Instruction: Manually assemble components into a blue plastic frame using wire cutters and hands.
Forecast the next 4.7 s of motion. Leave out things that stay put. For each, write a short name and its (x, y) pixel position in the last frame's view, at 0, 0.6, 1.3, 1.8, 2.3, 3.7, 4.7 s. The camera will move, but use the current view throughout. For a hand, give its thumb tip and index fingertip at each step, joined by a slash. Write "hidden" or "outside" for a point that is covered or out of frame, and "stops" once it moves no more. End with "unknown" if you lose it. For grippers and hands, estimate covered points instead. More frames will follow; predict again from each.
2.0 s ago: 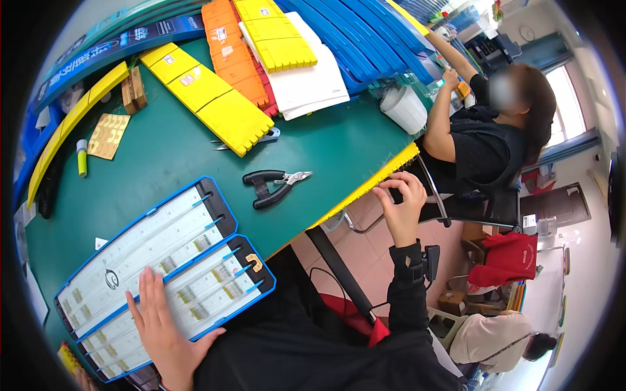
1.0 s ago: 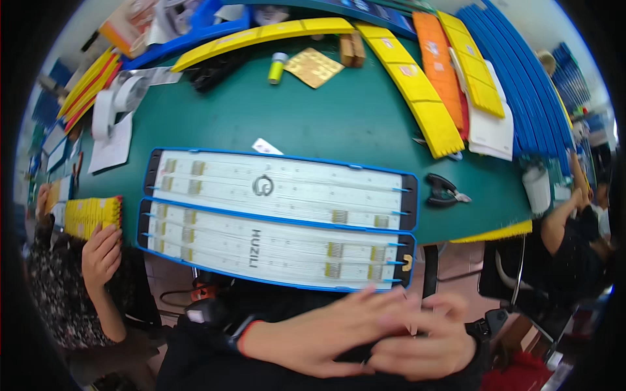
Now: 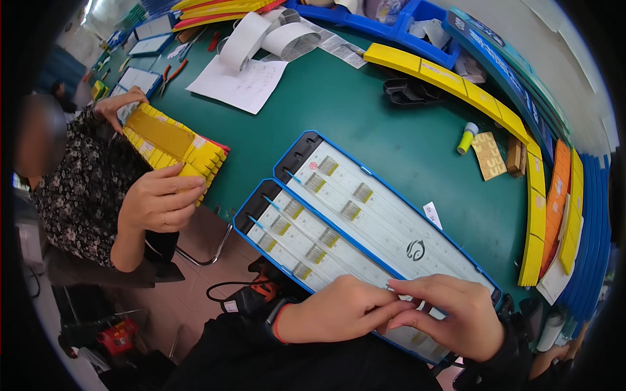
blue plastic fishing rig case: (377, 259) (372, 250) (377, 273) (442, 311) (442, 311) (349, 235) (393, 273)
clear fishing line with hooks: (403, 298) (348, 188) hidden hidden hidden (314, 186) (478, 222)
left hand: (400, 308)/(396, 314) (284, 193)/(285, 169) (265, 185)/(266, 163) outside outside (283, 195)/(282, 166) (279, 188)/(292, 175)
right hand: (396, 317)/(393, 282) (349, 191)/(350, 184) (582, 266)/(581, 264) unknown

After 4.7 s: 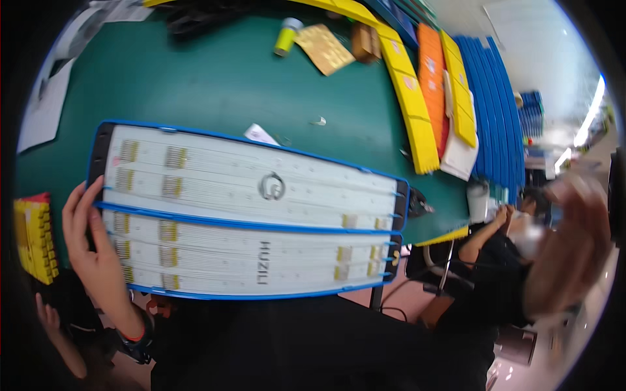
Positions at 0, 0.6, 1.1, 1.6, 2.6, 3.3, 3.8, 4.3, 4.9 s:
blue plastic fishing rig case: (254, 223) (247, 216) (245, 220) (246, 224) (246, 223) (267, 233) stops
black-handled wire cutters: (419, 204) (419, 204) (419, 204) (419, 204) (419, 204) (419, 204) (419, 204) (425, 210) (389, 210)
clear fishing line with hooks: (319, 121) (315, 122) hidden hidden hidden hidden hidden (352, 135) (352, 135)
left hand: (91, 208)/(96, 184) (83, 211)/(89, 187) (86, 214)/(90, 190) (86, 214)/(90, 189) (88, 213)/(93, 188) (340, 253)/(336, 214) (334, 260)/(331, 215) (326, 260)/(320, 217) (329, 260)/(322, 219)
right hand: (581, 216)/(581, 162) (333, 131)/(332, 123) (296, 128)/(293, 129) (424, 184)/(425, 176) (372, 108)/(371, 103) (359, 220)/(359, 208) (412, 222)/(418, 184) (434, 221)/(448, 190) (413, 188)/(407, 190)

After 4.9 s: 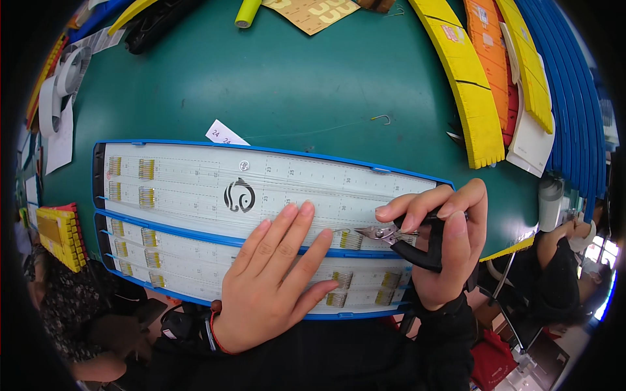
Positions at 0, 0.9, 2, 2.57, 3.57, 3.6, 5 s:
black-handled wire cutters: (409, 239) (413, 248) (410, 250) (408, 250) (459, 123) (447, 120) hidden
clear fishing line with hooks: (381, 118) (381, 118) (381, 118) (381, 118) (381, 118) (381, 118) (396, 240)
left hand: (330, 282)/(324, 233) (318, 280)/(326, 235) (321, 285)/(333, 235) (315, 282)/(328, 234) (318, 278)/(326, 233) (318, 277)/(326, 233) (383, 299)/(364, 243)
right hand: (452, 211)/(445, 211) (449, 218)/(457, 225) (445, 226)/(458, 228) (443, 223)/(455, 228) (424, 128)/(437, 112) (414, 120)/(424, 103) (414, 239)/(409, 234)

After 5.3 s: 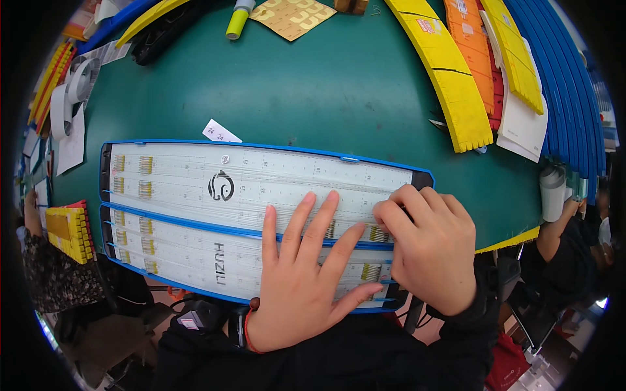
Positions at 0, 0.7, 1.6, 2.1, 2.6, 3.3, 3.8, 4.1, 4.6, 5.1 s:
black-handled wire cutters: hidden (433, 235) (427, 237) (434, 238) (427, 237) (435, 239) (433, 238) (432, 237) (443, 240) (455, 238)
left hand: (375, 286)/(353, 230) (362, 286)/(357, 231) unknown
right hand: (402, 224)/(393, 220) (514, 224)/(477, 225) (513, 226)/(471, 231) (508, 222)/(477, 234) (512, 229)/(473, 232) (514, 228)/(481, 236) (513, 227)/(480, 234) (512, 225)/(477, 233) (513, 238)/(477, 237) (525, 245)/(494, 235)

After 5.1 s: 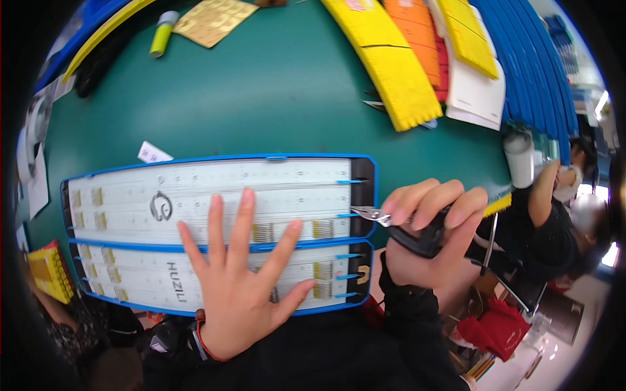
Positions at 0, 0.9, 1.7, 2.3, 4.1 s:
black-handled wire cutters: (403, 226) (381, 228) (384, 229) (377, 228) hidden
left hand: (299, 282)/(293, 228) (312, 290)/(293, 233) stops
right hand: (489, 223)/(450, 216) (472, 201)/(434, 209) (471, 205)/(439, 216) (460, 198)/(434, 214) unknown

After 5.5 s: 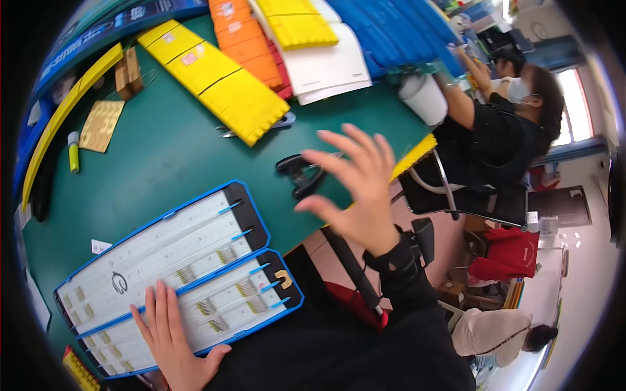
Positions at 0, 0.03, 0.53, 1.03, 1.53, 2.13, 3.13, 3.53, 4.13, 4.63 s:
clear fishing line with hooks: hidden hidden hidden (436, 169) (399, 176) (313, 194) (313, 196) (315, 195) (130, 235) (138, 349)
left hand: (232, 339)/(170, 289) (234, 339)/(170, 289) (241, 335)/(178, 289) (252, 339)/(186, 285) outside (250, 311)/(243, 313) (251, 309)/(246, 314) (254, 314)/(250, 321) (118, 372)/(132, 372) (140, 359)/(133, 351)
right hand: (312, 196)/(325, 154) (328, 186)/(344, 149) (403, 185)/(409, 184) (433, 174)/(433, 172) outside (337, 177)/(337, 172) (332, 172)/(337, 168) (335, 171)/(339, 165) (230, 59)/(228, 46) (156, 350)/(124, 336)

